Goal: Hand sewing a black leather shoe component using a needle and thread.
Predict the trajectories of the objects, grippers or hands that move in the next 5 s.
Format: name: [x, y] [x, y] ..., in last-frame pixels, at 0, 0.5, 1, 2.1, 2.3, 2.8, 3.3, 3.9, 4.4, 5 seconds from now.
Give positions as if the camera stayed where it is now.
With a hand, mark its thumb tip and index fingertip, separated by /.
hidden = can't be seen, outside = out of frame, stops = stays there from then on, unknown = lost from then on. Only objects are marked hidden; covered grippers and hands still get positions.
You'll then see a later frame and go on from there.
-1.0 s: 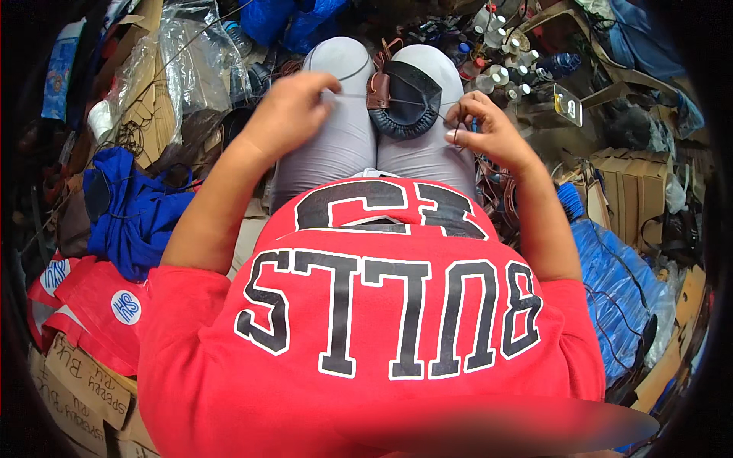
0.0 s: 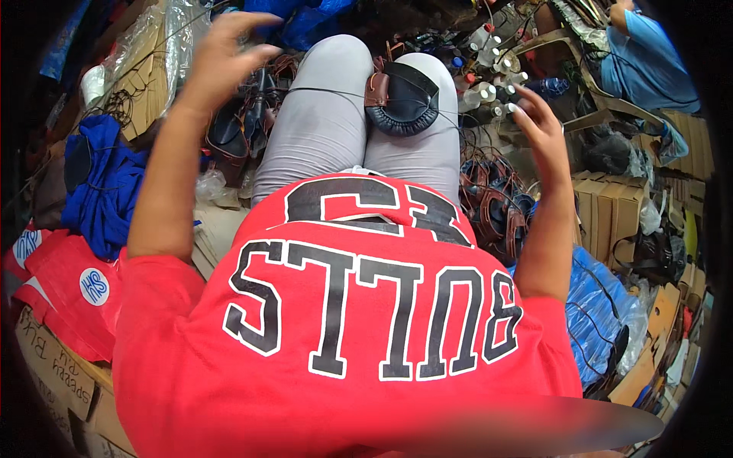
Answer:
metal sewing needle: hidden [408, 115] [416, 122] [494, 136] [474, 131] [429, 121] [429, 117] [426, 119] [398, 119] [413, 117]
black sewing thread: [326, 92] [290, 103] [302, 98] [449, 120] [445, 122] [435, 124] [433, 123] [431, 121] [307, 80] [308, 81]
left hand: [274, 58]/[281, 32] [372, 131]/[380, 112] [389, 145]/[389, 124] [425, 109]/[430, 102] [424, 110]/[425, 105] [418, 108]/[431, 108] [421, 109]/[432, 109] [413, 114]/[428, 111] [378, 115]/[391, 110] [389, 112]/[402, 110]
right hand: [508, 112]/[509, 90] [423, 126]/[438, 136] [431, 118]/[436, 125] [498, 155]/[501, 174] [471, 149]/[465, 135] [454, 141]/[446, 130] [451, 130]/[439, 120] [437, 132]/[431, 120] [439, 148]/[432, 128] [453, 139]/[433, 126]

